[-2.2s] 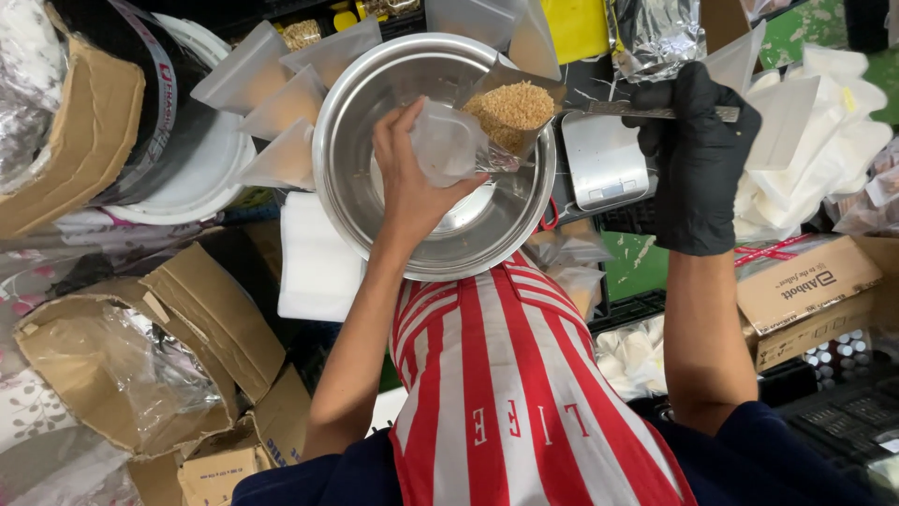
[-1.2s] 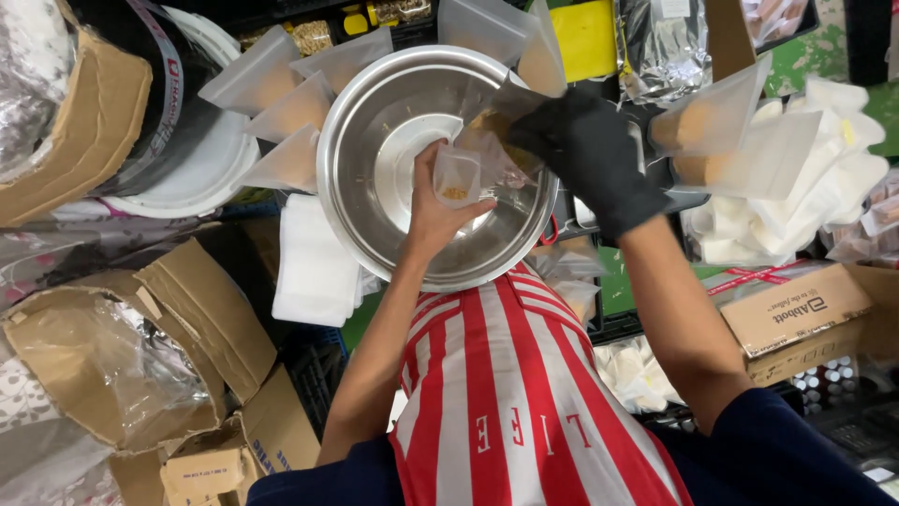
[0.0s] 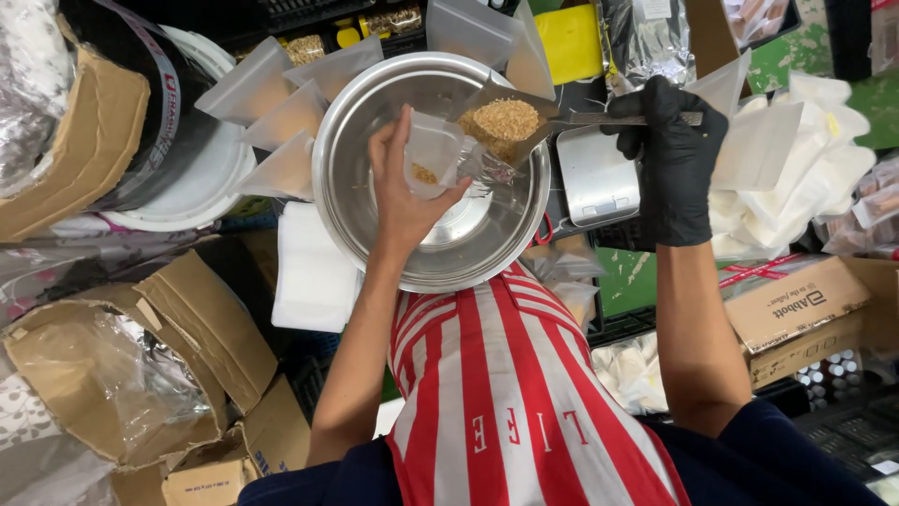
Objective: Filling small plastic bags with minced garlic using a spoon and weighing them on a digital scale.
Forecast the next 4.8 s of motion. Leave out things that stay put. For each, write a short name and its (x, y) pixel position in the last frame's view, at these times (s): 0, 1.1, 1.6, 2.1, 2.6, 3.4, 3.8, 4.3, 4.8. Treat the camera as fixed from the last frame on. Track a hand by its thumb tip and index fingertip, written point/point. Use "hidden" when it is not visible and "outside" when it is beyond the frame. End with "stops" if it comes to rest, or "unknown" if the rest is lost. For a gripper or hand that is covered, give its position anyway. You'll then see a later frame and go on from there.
small translucent plastic pouch: (434, 156) (458, 176) (454, 177) (433, 174) (447, 156) (441, 171) (449, 177) (432, 174) (431, 160)
long metal spoon: (583, 118) (495, 131) (534, 136) (554, 140) (584, 136) (563, 141) (519, 129) (558, 138) (540, 169)
left hand: (469, 178)/(404, 108) (492, 206)/(439, 144) (485, 204)/(423, 144) (469, 192)/(404, 131) (476, 187)/(419, 113) (470, 197)/(418, 138) (480, 208)/(431, 147) (466, 196)/(411, 136) (461, 195)/(401, 122)
right hand: (659, 81)/(619, 100) (477, 129)/(493, 140) (562, 105)/(553, 117) (613, 118)/(589, 133) (650, 108)/(631, 133) (572, 135)/(576, 154) (503, 111)/(512, 125) (624, 100)/(591, 121) (627, 147)/(582, 171)

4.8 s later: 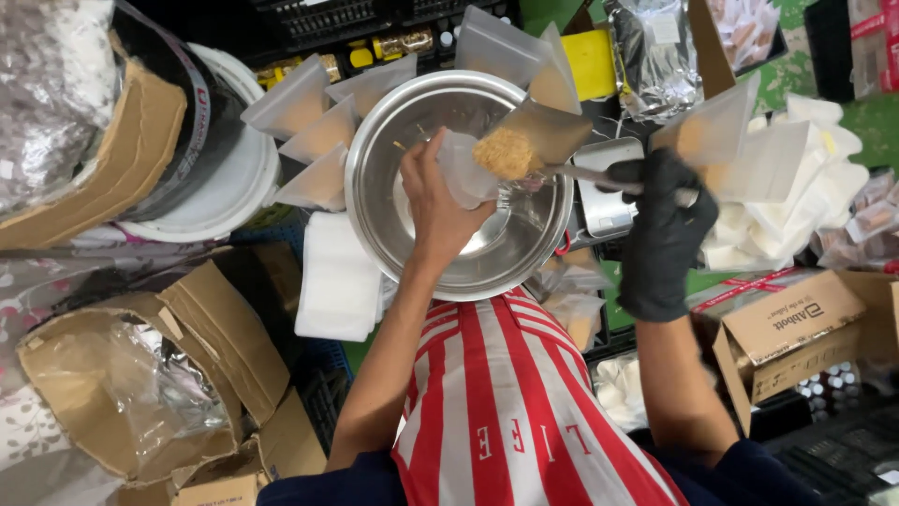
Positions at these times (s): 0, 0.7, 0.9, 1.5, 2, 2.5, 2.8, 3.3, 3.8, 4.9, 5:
small translucent plastic pouch: (465, 169) (454, 190) (465, 200) (475, 190) (466, 191) (477, 171) (486, 174) (465, 189) (661, 211) (665, 176) (665, 176)
long metal spoon: (583, 174) (605, 163) (602, 170) (528, 151) (588, 148) (616, 164) (564, 195) (595, 163) (803, 154) (823, 166) (809, 175)
left hand: (492, 202)/(440, 131) (487, 210)/(430, 152) (499, 219)/(440, 161) (500, 209)/(455, 161) (494, 207)/(440, 156) (499, 201)/(449, 134) (509, 201)/(457, 133) (503, 206)/(433, 155) (683, 237)/(658, 163) (622, 210)/(632, 147) (624, 216)/(640, 144)
right hand: (670, 152)/(622, 176) (649, 180)/(631, 176) (641, 188)/(622, 179) (516, 144)/(522, 146) (649, 121)/(635, 140) (675, 120)/(661, 151) (584, 225)/(580, 219) (615, 196)/(603, 190) (887, 162)/(856, 168) (897, 210)/(868, 190) (886, 218)/(857, 198)

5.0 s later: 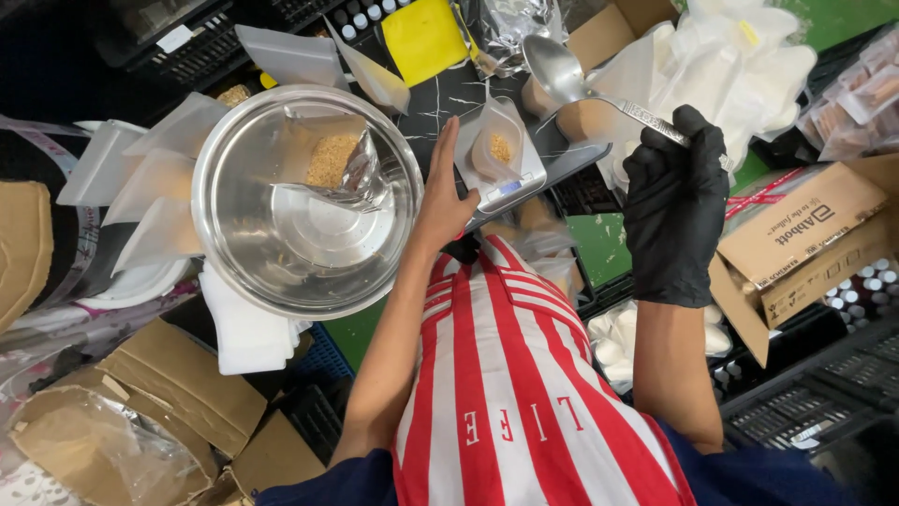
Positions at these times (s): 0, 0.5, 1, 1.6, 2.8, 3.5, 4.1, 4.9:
small translucent plastic pouch: (499, 142) (506, 142) (339, 277) (302, 218) (287, 206) (340, 247) (506, 144) (503, 146)
long metal spoon: (624, 107) (617, 117) (417, 154) (335, 158) (269, 236) (363, 171) (598, 112) (584, 105)
left hand: (474, 194)/(455, 117) (534, 168)/(495, 90) (377, 287)/(290, 225) (354, 227)/(251, 191) (330, 226)/(218, 177) (387, 271)/(284, 187) (531, 173)/(481, 99) (477, 194)/(462, 119)
right hand: (710, 137)/(683, 120) (705, 141)/(678, 127) (443, 139)/(438, 128) (322, 158)/(320, 148) (311, 260)/(290, 255) (386, 181)/(372, 168) (673, 120)/(656, 117) (650, 105)/(636, 98)

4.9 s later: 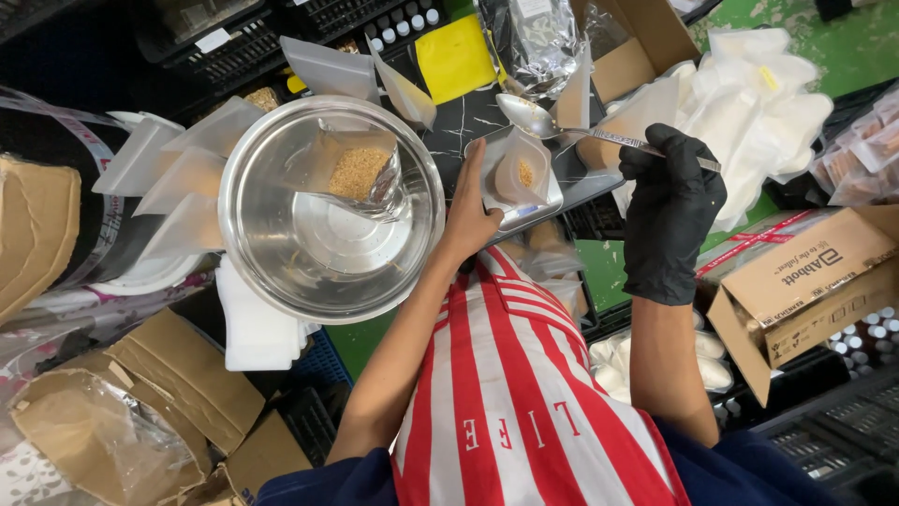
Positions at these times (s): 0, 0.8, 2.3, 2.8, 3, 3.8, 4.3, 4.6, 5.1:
small translucent plastic pouch: (523, 167) (506, 174) (273, 232) (259, 213) (241, 232) (529, 153) (526, 162) (526, 162) (537, 159)
long metal spoon: (607, 136) (617, 149) (332, 213) (401, 160) (357, 178) (647, 160) (621, 126) (598, 124) (636, 138)
left hand: (493, 211)/(485, 138) (528, 203)/(496, 135) (314, 267)/(243, 181) (314, 243)/(237, 171) (304, 250)/(233, 189) (546, 192)/(510, 113) (462, 231)/(436, 189) (416, 243)/(411, 222) (577, 208)/(505, 105)
right hand: (672, 141)/(658, 134) (703, 159)/(688, 165) (355, 167)/(353, 186) (456, 145)/(446, 146) (381, 191)/(359, 180) (736, 190)/(710, 190) (708, 131)/(678, 140) (686, 124)/(659, 127) (719, 150)/(698, 150)

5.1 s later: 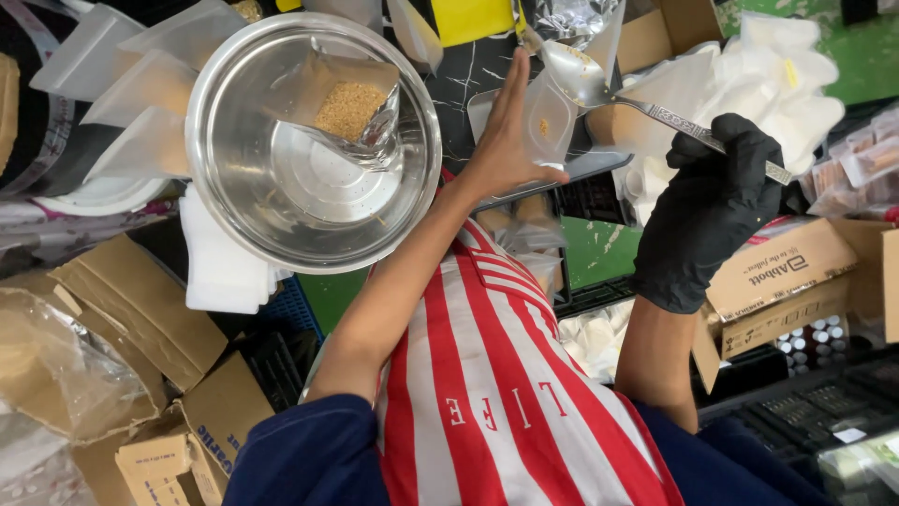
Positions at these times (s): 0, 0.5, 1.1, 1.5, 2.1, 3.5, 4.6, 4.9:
small translucent plastic pouch: (546, 124) (438, 198) (269, 193) (263, 166) (257, 182) (542, 131) (547, 134) (554, 132)
long metal spoon: (660, 114) (585, 210) (362, 185) (381, 160) (366, 110) (664, 94) (666, 127) (662, 122)
left hand: (577, 183)/(520, 57) (492, 238)/(425, 134) (326, 214)/(244, 127) (320, 198)/(230, 104) (313, 200)/(222, 136) (447, 232)/(443, 197) (531, 180)/(541, 80) (566, 185)/(551, 76)
right hand: (748, 138)/(724, 137) (678, 183)/(647, 208) (398, 152)/(390, 157) (434, 131)/(428, 142) (388, 116)/(369, 105) (750, 110)/(739, 103) (750, 147)/(734, 137) (749, 141)/(732, 133)

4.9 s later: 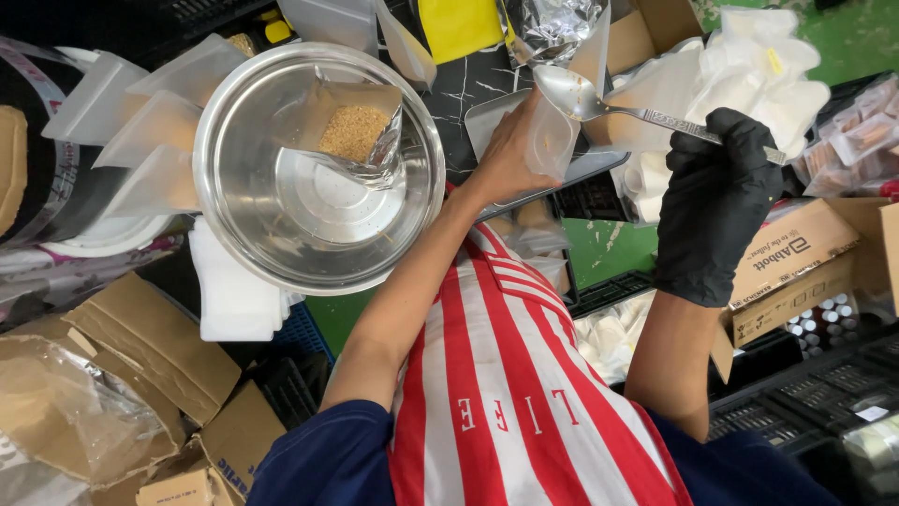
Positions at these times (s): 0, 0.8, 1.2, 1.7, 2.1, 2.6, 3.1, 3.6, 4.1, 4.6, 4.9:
small translucent plastic pouch: (549, 136) (218, 273) (216, 232) (273, 155) (278, 157) (239, 179) (465, 187) (536, 137) stops
long metal spoon: (655, 118) (362, 127) (375, 124) (378, 166) (282, 191) (394, 139) (560, 109) (673, 115) (649, 89) (655, 106) (667, 131)
left hand: (564, 187)/(540, 83) (289, 263)/(171, 221) (283, 236)/(160, 185) (318, 182)/(224, 107) (318, 185)/(222, 107) (297, 194)/(189, 127) (503, 227)/(472, 115) (550, 194)/(506, 90) (514, 163)/(503, 94) (522, 181)/(510, 94) (533, 192)/(511, 92)
right hand: (742, 129)/(724, 123) (350, 116)/(360, 110) (413, 104)/(409, 111) (421, 162)/(421, 170) (302, 188)/(301, 196) (440, 141)/(434, 166) (640, 117)/(617, 110) (756, 136)/(725, 129) (732, 102)/(707, 96) (735, 124)/(712, 120) (745, 153)/(722, 145)

